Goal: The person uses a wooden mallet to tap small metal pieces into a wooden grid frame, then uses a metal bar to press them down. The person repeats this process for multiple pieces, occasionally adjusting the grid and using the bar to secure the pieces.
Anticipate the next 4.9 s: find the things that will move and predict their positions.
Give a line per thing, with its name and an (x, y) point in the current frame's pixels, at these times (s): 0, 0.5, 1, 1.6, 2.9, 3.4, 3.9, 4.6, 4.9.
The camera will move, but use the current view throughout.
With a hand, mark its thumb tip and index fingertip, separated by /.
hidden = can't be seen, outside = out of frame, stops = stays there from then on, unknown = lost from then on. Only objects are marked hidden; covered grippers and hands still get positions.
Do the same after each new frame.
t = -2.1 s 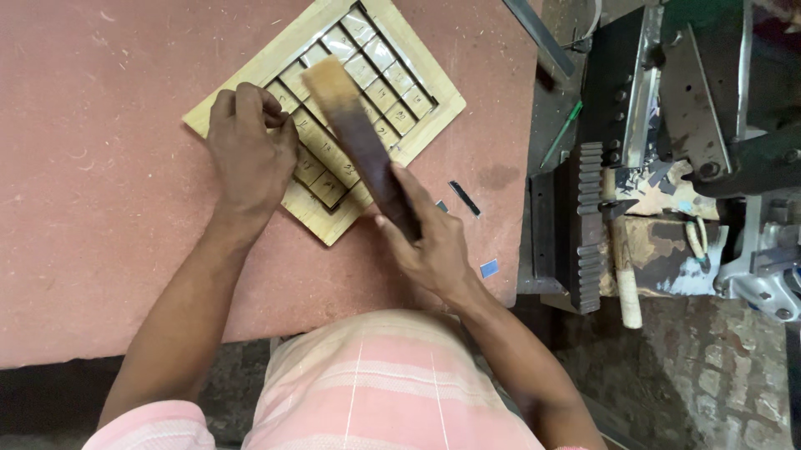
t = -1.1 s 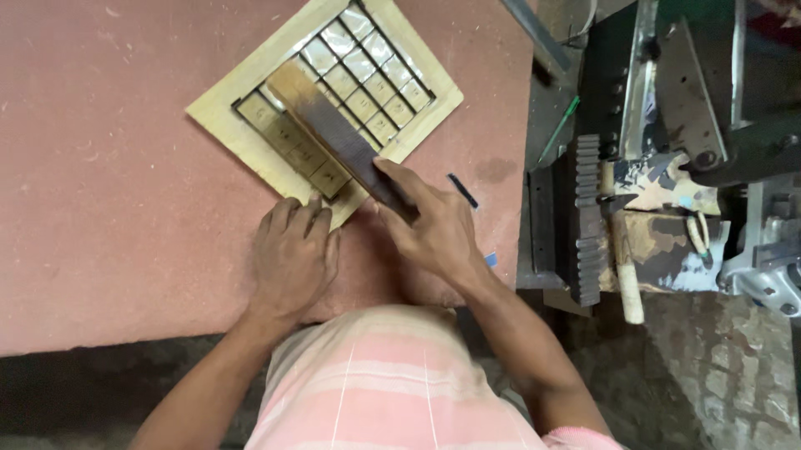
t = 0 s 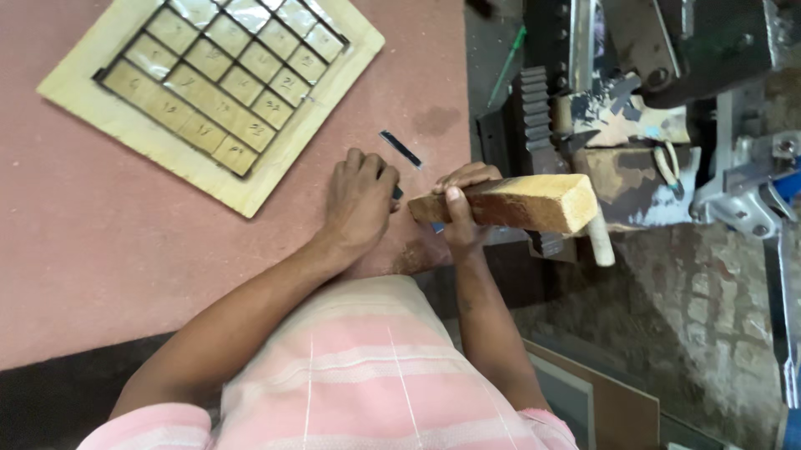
wooden mallet bar with dark middle: (501, 204) (484, 186) (482, 180) (477, 168) (292, 107) (269, 75) (297, 77) (246, 133) (246, 147)
small dark metal piece: (396, 193) (250, 119) (202, 97) (175, 75) (173, 96) (179, 97) (174, 101) hidden hidden
left hand: (395, 202)/(394, 184) (266, 141)/(248, 132) (196, 92)/(190, 81) (171, 69)/(179, 60) (177, 100)/(140, 89) (180, 97)/(141, 87) (180, 106)/(137, 83) (235, 224)/(219, 189) (231, 224)/(218, 193)
right hand: (451, 187)/(462, 181) (431, 177)/(443, 173) (429, 172)/(441, 168) (414, 173)/(427, 165) (308, 181)/(316, 134) (294, 166)/(302, 117) (295, 186)/(320, 135) (297, 205)/(301, 145) (299, 217)/(297, 160)

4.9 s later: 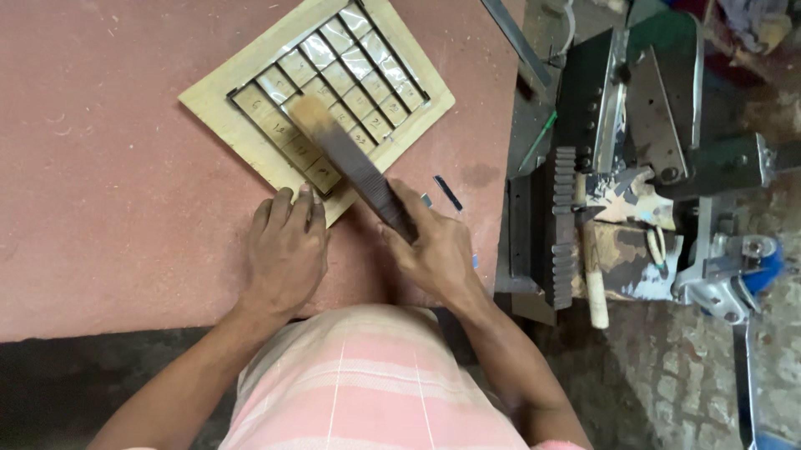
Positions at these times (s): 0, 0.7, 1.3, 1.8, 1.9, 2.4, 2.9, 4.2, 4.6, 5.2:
wooden mallet bar with dark middle: (354, 169) (367, 169) (412, 148) (494, 124) (496, 127) (492, 99) (507, 128) stops
small dark metal piece: (426, 201) (426, 201) (426, 201) (426, 201) (426, 201) (426, 201) (426, 205) (401, 227) (360, 141) (355, 146)
left hand: (322, 232)/(316, 203) (325, 235)/(318, 203) (326, 230)/(319, 201) (329, 235)/(323, 202) (329, 233)/(322, 202) (323, 228)/(320, 200) (408, 257)/(406, 237) (396, 213)/(400, 206) (362, 139)/(353, 131) (354, 145)/(350, 137)
right hand: (384, 236)/(398, 188) (396, 232)/(411, 184) (429, 215)/(459, 178) (485, 168)/(512, 144) (490, 171)/(505, 152) (489, 162)/(500, 144) (433, 215)/(429, 196) (416, 238)/(410, 230) (427, 257)/(426, 246) (426, 255)/(426, 245)

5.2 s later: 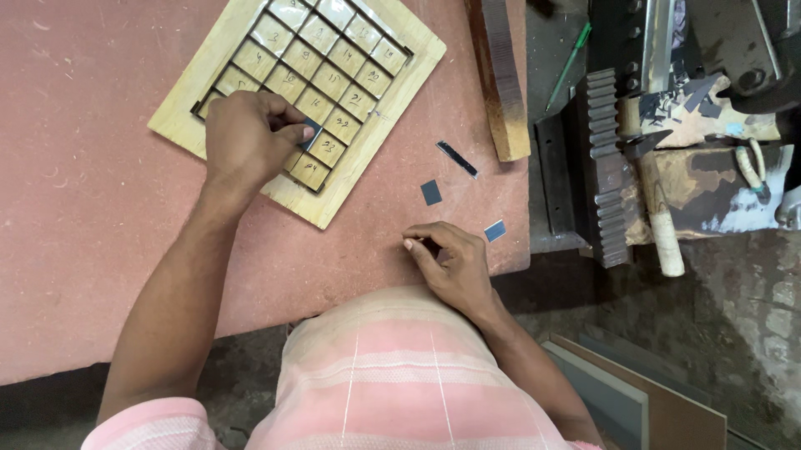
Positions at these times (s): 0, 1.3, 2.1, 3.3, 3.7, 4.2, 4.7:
wooden mallet bar with dark middle: (498, 63) (498, 63) (498, 63) (498, 63) (498, 63) (490, 63) (444, 164)
metal hammer with pale-wrapped handle: (656, 205) (657, 237) (633, 226) (644, 249) (645, 212) stops
small dark metal piece: (310, 132) (576, 208) (564, 197) (562, 190) (460, 228) (286, 179) (280, 128)
left hand: (309, 132)/(304, 123) (569, 207)/(560, 208) (561, 197)/(552, 195) (553, 192)/(543, 189) (453, 235)/(453, 240) (280, 194)/(273, 189) (283, 128)/(280, 127)
right hand: (410, 243)/(409, 232) (633, 240)/(648, 222) (624, 227)/(627, 214) (620, 240)/(625, 222) (609, 225)/(614, 207) (484, 100)/(501, 96) (416, 221)/(429, 187)

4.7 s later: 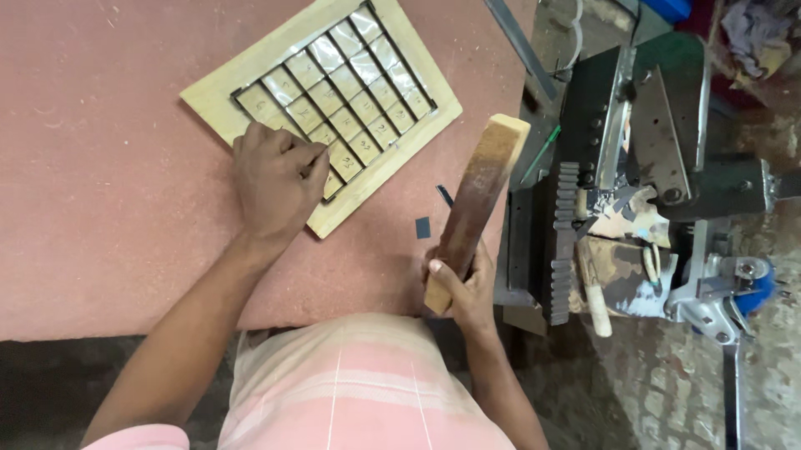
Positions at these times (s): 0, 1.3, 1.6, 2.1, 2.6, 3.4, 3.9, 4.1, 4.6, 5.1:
wooden mallet bar with dark middle: (474, 212) (389, 166) (370, 176) (376, 187) (371, 190) (393, 205) (502, 131) (504, 135) (497, 139) (497, 139)
small dark metal piece: (423, 228) (423, 228) (423, 228) (423, 228) (423, 228) (423, 228) (423, 228) (426, 231) (360, 181) (278, 120)
left hand: (329, 149)/(324, 147) (326, 157)/(322, 161) (327, 160)/(325, 159) (324, 235)/(324, 217) (324, 242)/(328, 220) (327, 251)/(329, 234) (390, 258)/(389, 237) (428, 247)/(425, 224) (387, 223)/(402, 211) (272, 116)/(270, 103)
right hand: (431, 257)/(443, 229) (402, 233)/(417, 206) (389, 232)/(406, 209) (404, 230)/(419, 207) (408, 244)/(424, 212) (408, 261)/(437, 214) (487, 174)/(515, 159) (493, 177)/(517, 159) (487, 228)/(492, 222) (477, 237)/(480, 230)

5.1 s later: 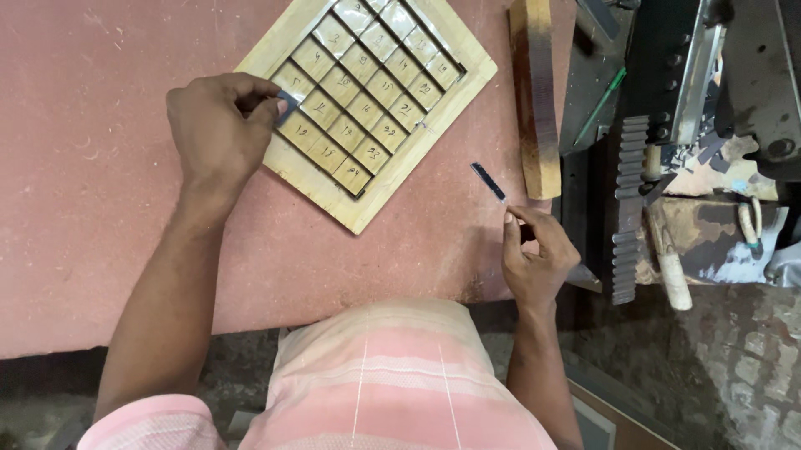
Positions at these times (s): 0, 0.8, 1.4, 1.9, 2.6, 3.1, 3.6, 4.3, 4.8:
wooden mallet bar with dark middle: (536, 98) (534, 95) (457, 127) (369, 144) (368, 126) (332, 131) (409, 107) (313, 169) (371, 158)
small dark metal piece: (287, 105) (273, 93) (284, 107) (281, 120) (278, 120) (270, 120) hidden hidden hidden
left hand: (278, 103)/(275, 88) (263, 92)/(278, 81) (280, 120)/(280, 107) (286, 125)/(258, 114) (283, 128)/(253, 115) (274, 123)/(245, 106) (283, 180)/(270, 156) (318, 228)/(294, 198) (319, 223)/(294, 195)
right hand: (512, 215)/(516, 207) (525, 169)/(569, 147) (435, 199)/(450, 172) (380, 210)/(417, 148) (376, 207)/(391, 145) (384, 208)/(397, 142) (415, 214)/(463, 148) (384, 227)/(377, 182) (407, 238)/(426, 186)

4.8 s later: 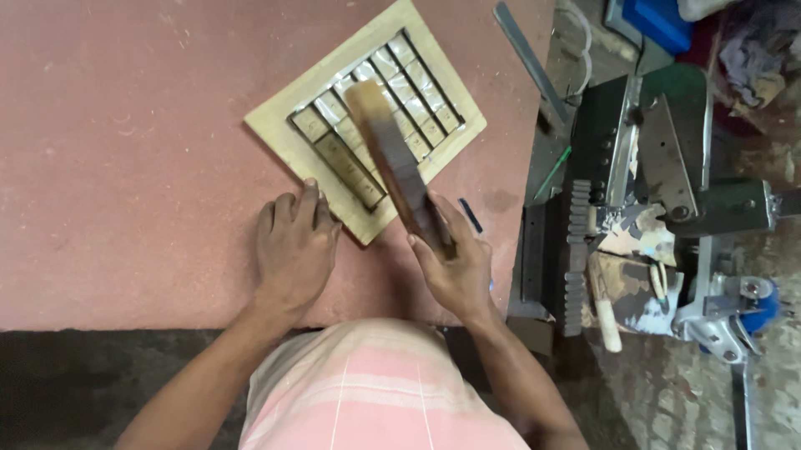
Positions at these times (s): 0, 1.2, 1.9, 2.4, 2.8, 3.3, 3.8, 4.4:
wooden mallet bar with dark middle: (398, 169) (507, 171) (507, 181) stops
left hand: (336, 225)/(319, 198) (477, 291)/(474, 283) (475, 284)/(474, 272) (553, 325)/(560, 304) (581, 321)/(587, 304) (576, 314)/(582, 300) (575, 314)/(580, 299) (571, 313)/(574, 296)
right hand: (415, 240)/(435, 198) (496, 218)/(520, 208) (578, 274)/(576, 269) (613, 211)/(614, 209) (552, 234)/(558, 225) (559, 225)/(559, 209) (609, 207)/(618, 199) (603, 213)/(608, 208)

